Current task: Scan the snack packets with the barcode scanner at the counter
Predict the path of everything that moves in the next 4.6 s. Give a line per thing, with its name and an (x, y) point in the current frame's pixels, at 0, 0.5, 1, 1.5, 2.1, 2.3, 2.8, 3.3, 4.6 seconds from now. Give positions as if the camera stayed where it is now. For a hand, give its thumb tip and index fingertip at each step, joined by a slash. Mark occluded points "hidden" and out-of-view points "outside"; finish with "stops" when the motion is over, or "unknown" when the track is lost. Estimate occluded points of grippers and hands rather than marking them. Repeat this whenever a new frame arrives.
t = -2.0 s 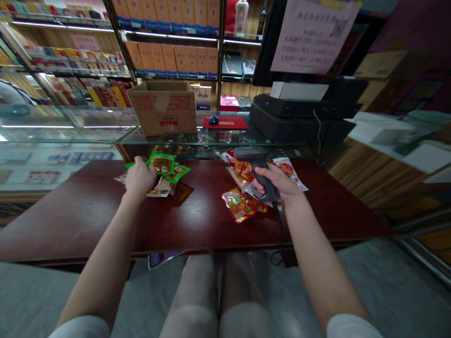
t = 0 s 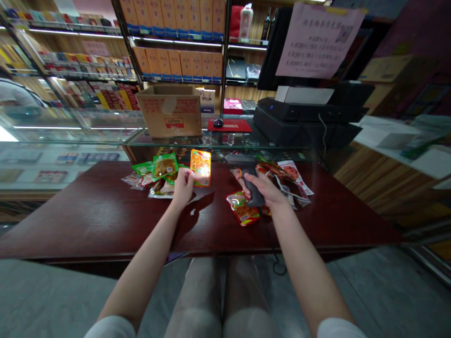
gray barcode scanner: (250, 182) (264, 184) (287, 185) (300, 182) (290, 181) (267, 180) (245, 181) (247, 182) (291, 179)
orange snack packet: (201, 168) (194, 168) (169, 167) (164, 168) (164, 168) (164, 168) (164, 168) (164, 168) hidden
red snack packet: hidden hidden (257, 173) (260, 174) (230, 164) (215, 165) (204, 166) (201, 165) (166, 169)
left hand: (191, 174)/(190, 175) (182, 170)/(182, 171) (159, 165)/(155, 168) (250, 174)/(244, 176) (220, 164)/(220, 162) (204, 167)/(204, 164) (196, 171)/(195, 168) (189, 169)/(190, 166) (255, 172)/(246, 177)
right hand: (242, 175)/(240, 178) (257, 179)/(254, 181) (281, 180)/(274, 182) (293, 178)/(285, 178) (281, 177)/(278, 179) (260, 174)/(260, 176) (237, 180)/(234, 182) (240, 181)/(238, 183) (284, 175)/(278, 176)

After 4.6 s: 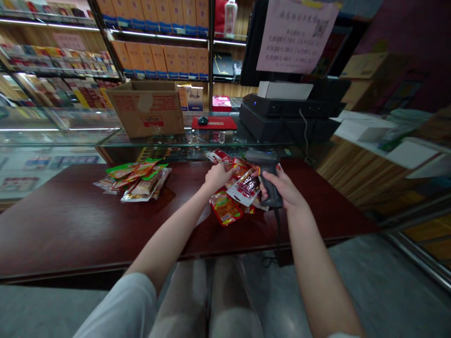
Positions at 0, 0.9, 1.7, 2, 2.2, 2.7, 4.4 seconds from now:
gray barcode scanner: (268, 177) (235, 178) (230, 179) (244, 175) (246, 167) (253, 165) (281, 159)
red snack packet: (238, 170) (182, 162) (150, 155) (140, 168) (142, 167) (142, 167) hidden
clear packet with red and white top: (218, 158) (218, 158) (218, 158) (218, 158) (218, 158) (220, 160) (142, 155)
left hand: (236, 170)/(228, 176) (183, 168)/(176, 158) (156, 168)/(146, 150) (138, 169)/(131, 164) (139, 166)/(132, 160) (227, 160)/(222, 164) (136, 159)/(126, 154)
right hand: (261, 172)/(257, 174) (227, 177)/(229, 178) (222, 174)/(223, 178) (235, 168)/(238, 170) (239, 157)/(239, 158) (249, 157)/(245, 158) (275, 153)/(270, 152)

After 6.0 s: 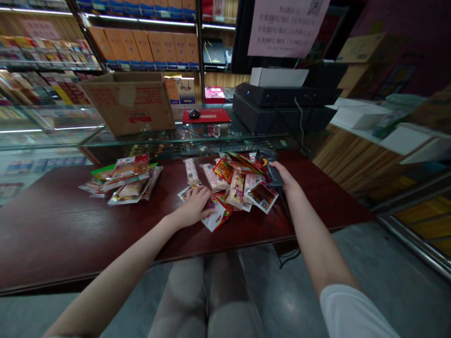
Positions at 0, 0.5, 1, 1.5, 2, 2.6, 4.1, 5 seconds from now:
gray barcode scanner: (273, 172) (274, 167) (244, 164) (249, 166) stops
long white packet of dark snack: (205, 207) (196, 180) (188, 157) hidden hidden (119, 175) stops
small white snack bar: (191, 171) (191, 171) (191, 171) (191, 171) (191, 171) (183, 159) (165, 164) (162, 167)
small white snack bar: (212, 177) (212, 177) (212, 177) (212, 177) (212, 177) (212, 177) (212, 177) (193, 160)
right hand: (268, 163)/(268, 167) (269, 159)/(269, 163) (236, 160)/(233, 164) (241, 159)/(237, 162) (245, 158)/(238, 162) (244, 158)/(238, 161) (238, 165)/(236, 168) (240, 163)/(236, 166)

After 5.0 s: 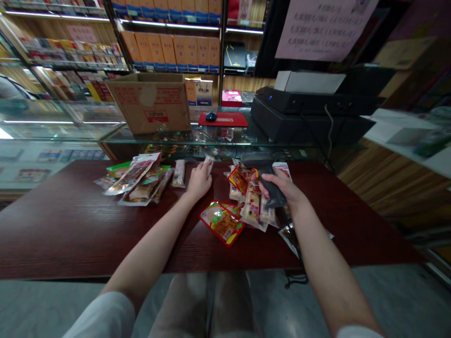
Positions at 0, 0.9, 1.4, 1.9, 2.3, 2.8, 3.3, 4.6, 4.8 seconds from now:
gray barcode scanner: (269, 182) (270, 183) (279, 181) (281, 183) (274, 183) (268, 186) stops
small white snack bar: (207, 166) (177, 162) (183, 173) stops
small white snack bar: (235, 192) (235, 192) (237, 194) (221, 175) (216, 158) (216, 156) (171, 156) (168, 159) (169, 164)
left hand: (210, 177)/(212, 163) (184, 168)/(184, 158) (231, 185)/(232, 183) (215, 174)/(220, 171) (218, 170)/(213, 152) (215, 172)/(213, 152) (182, 167)/(175, 157) (186, 163)/(184, 158) (216, 174)/(213, 167)
right hand: (260, 175)/(254, 178) (259, 175)/(256, 177) (269, 170)/(266, 172) (269, 171)/(266, 172) (263, 175)/(259, 174) (258, 179)/(257, 176) (260, 176)/(254, 179) stops

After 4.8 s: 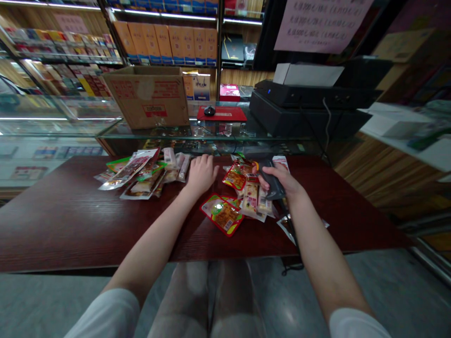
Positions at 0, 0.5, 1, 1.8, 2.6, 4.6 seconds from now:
gray barcode scanner: (270, 177) (274, 177) (271, 179) (270, 178) (284, 181) (243, 198)
small red snack packet: (235, 177) (216, 159) (210, 148) (152, 156) (152, 161) (152, 161)
left hand: (216, 168)/(212, 161) (214, 167)/(209, 160) (213, 161)/(201, 139) (158, 156)/(149, 148) (245, 168)/(238, 177) (126, 164)/(120, 162)
right hand: (261, 168)/(256, 171) (264, 167)/(260, 168) (260, 171)/(256, 171) (261, 169)/(256, 171) (273, 168)/(269, 170) (238, 200)/(240, 198)

